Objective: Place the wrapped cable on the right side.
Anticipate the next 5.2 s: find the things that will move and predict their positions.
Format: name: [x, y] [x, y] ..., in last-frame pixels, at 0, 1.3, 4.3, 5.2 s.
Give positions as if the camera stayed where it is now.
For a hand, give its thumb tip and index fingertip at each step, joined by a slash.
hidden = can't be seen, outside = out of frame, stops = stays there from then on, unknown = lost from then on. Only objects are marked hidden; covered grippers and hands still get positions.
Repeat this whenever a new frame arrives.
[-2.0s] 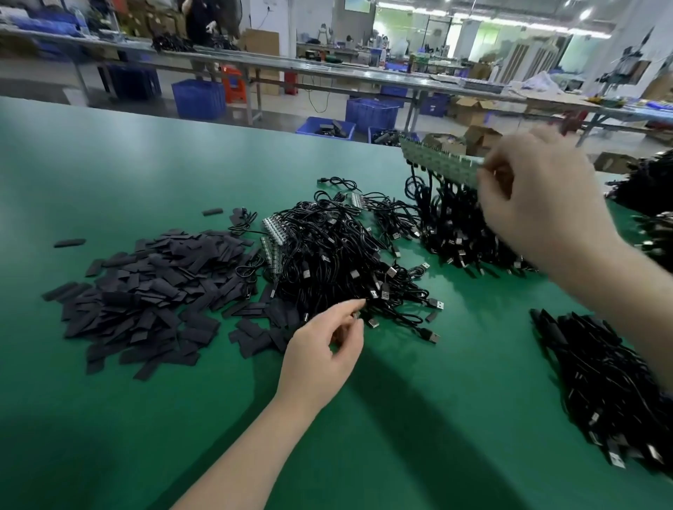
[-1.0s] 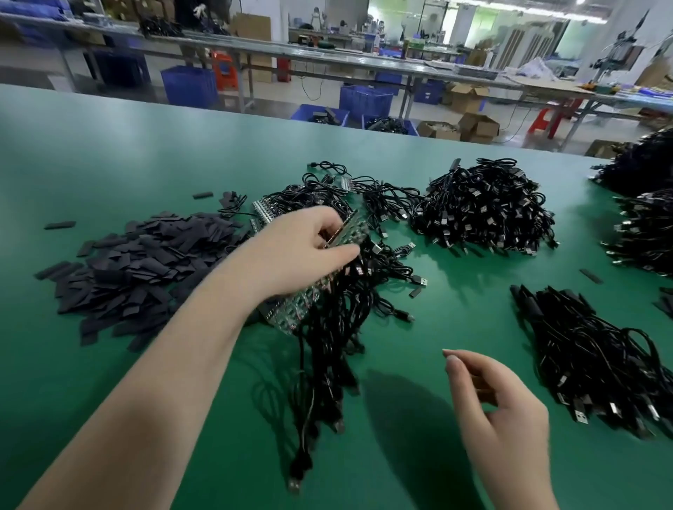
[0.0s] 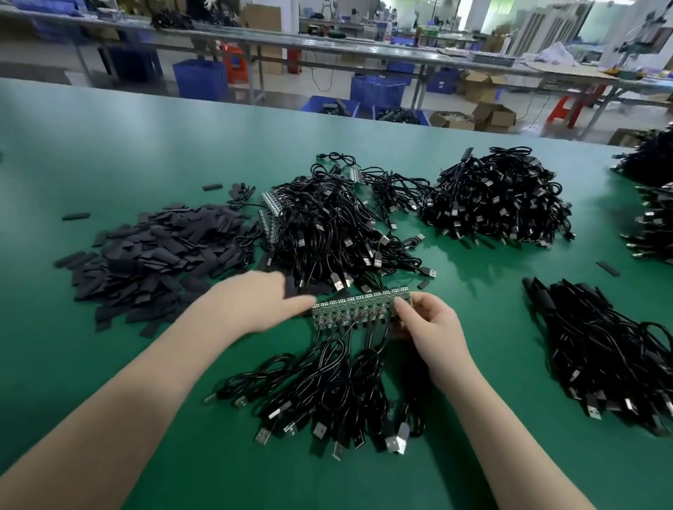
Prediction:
green circuit board strip with black USB cables: [342, 373] [353, 383] [334, 397] [334, 397]
black USB cable with small circuit board: [413, 387] [409, 383] [265, 314] [268, 320]
flat black sleeve: hidden hidden [297, 232] [366, 301]
left hand: [314, 302]/[279, 294] [382, 294]/[374, 291] [338, 307]/[351, 296] [354, 315]/[363, 293]
right hand: [394, 299]/[391, 307] [384, 302]/[383, 294] [301, 227]/[299, 215] [375, 294]/[378, 292]

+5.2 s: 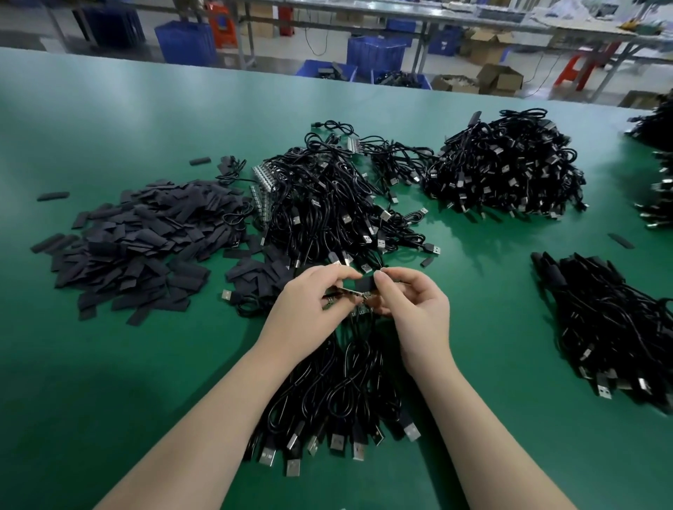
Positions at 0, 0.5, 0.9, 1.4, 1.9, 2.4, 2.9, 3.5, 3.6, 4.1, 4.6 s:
flat black sleeve: [366, 283] [371, 282] [375, 284] [389, 281] [393, 278] [386, 279] [387, 279] [376, 287] [373, 289] [377, 283] [381, 282]
right hand: [376, 275]/[379, 272] [360, 287]/[364, 269] [367, 281]/[368, 286] [383, 272]/[382, 281] [386, 273]/[386, 274] [381, 275]/[382, 275] [381, 276]/[382, 274] [367, 290]/[369, 278] [362, 293]/[364, 282] [365, 286]/[365, 280] [365, 286]/[365, 282]

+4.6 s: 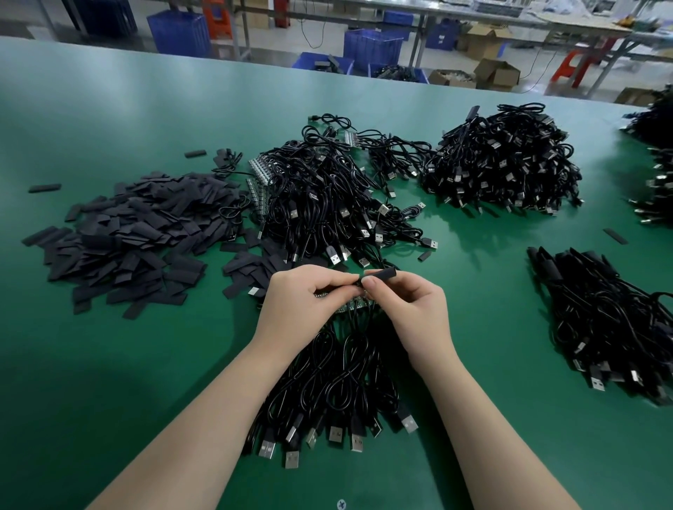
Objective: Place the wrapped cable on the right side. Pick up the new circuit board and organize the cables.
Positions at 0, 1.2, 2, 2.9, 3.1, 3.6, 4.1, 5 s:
black USB cable with small circuit board: [263, 298] [263, 299] [429, 262] [547, 322] stops
flat black sleeve: [380, 276] [369, 270] [505, 200] [513, 273] stops
left hand: [357, 287]/[359, 273] [346, 285]/[356, 265] [343, 259]/[332, 215] [352, 293]/[350, 276] [351, 283]/[347, 260] [367, 273]/[367, 266] [365, 275]/[366, 276] [384, 289]/[383, 260]
right hand: [363, 280]/[363, 276] [352, 282]/[349, 279] [448, 232]/[435, 231] [365, 285]/[370, 289] [365, 280]/[369, 271] [373, 272]/[374, 263] [372, 273]/[375, 276] [401, 253]/[405, 256]

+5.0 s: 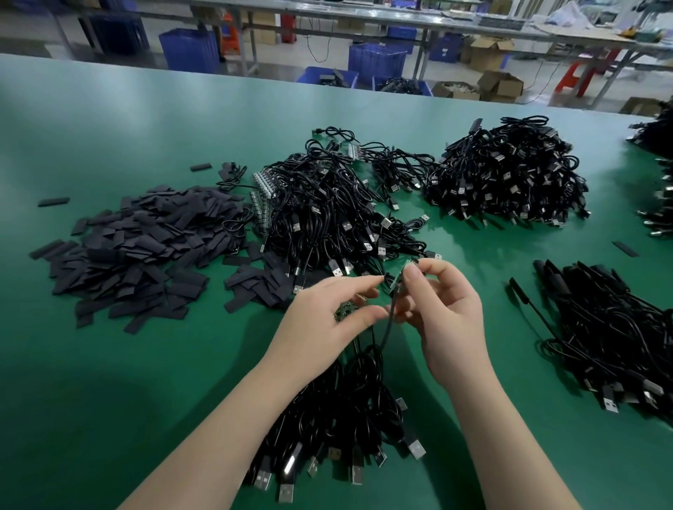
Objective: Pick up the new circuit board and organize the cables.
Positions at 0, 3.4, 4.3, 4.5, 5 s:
black USB cable with small circuit board: [383, 352] [249, 327] [254, 325] stops
flat black sleeve: hidden [331, 257] [373, 291] [375, 292] [386, 290]
left hand: [386, 306]/[385, 275] [333, 287]/[337, 268] [360, 300]/[365, 286] [358, 301]/[365, 289] [357, 302]/[364, 278]
right hand: [403, 268]/[407, 272] [342, 242]/[339, 231] [372, 297]/[379, 269] [366, 300]/[370, 279] [382, 289]/[382, 284]

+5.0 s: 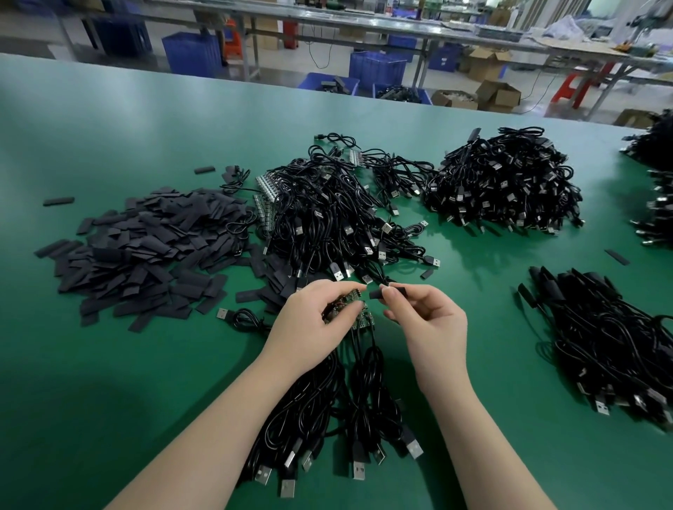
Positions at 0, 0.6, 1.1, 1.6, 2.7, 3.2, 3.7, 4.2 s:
left hand: [359, 304]/[366, 280] [363, 313]/[374, 286] [366, 317]/[376, 292] [369, 315]/[379, 288] [369, 317]/[379, 298] [364, 316]/[373, 298] [368, 317]/[377, 293] [365, 322]/[364, 272]
right hand: [383, 292]/[384, 287] [373, 301]/[377, 297] [374, 307]/[379, 300] [374, 304]/[380, 291] [373, 307]/[376, 294] [369, 310]/[375, 299] [367, 310]/[371, 297] [367, 303]/[373, 293]

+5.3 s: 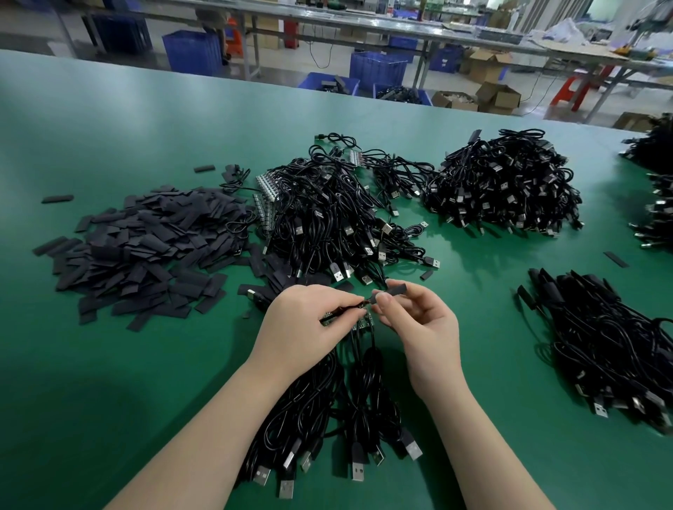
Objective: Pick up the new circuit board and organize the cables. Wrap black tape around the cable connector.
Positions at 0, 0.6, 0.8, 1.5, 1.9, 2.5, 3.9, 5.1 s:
black USB cable with small circuit board: [265, 304] [265, 303] [268, 303] [270, 304] [335, 318] [560, 289] hidden hidden
flat black sleeve: [390, 291] [381, 298] [381, 299] [378, 296] [402, 282] [590, 155] hidden hidden
left hand: [361, 309]/[366, 298] [362, 310]/[363, 292] [364, 311]/[370, 300] [360, 310]/[371, 292] [359, 315]/[363, 300] [346, 294]/[355, 273] [354, 299]/[354, 288] [355, 291]/[356, 293]
right hand: [377, 298]/[384, 283] [366, 303]/[377, 296] [366, 305]/[375, 297] [365, 301]/[384, 265] [386, 288]/[379, 299] [572, 211]/[556, 221] [364, 296]/[367, 293] [369, 299]/[368, 305]

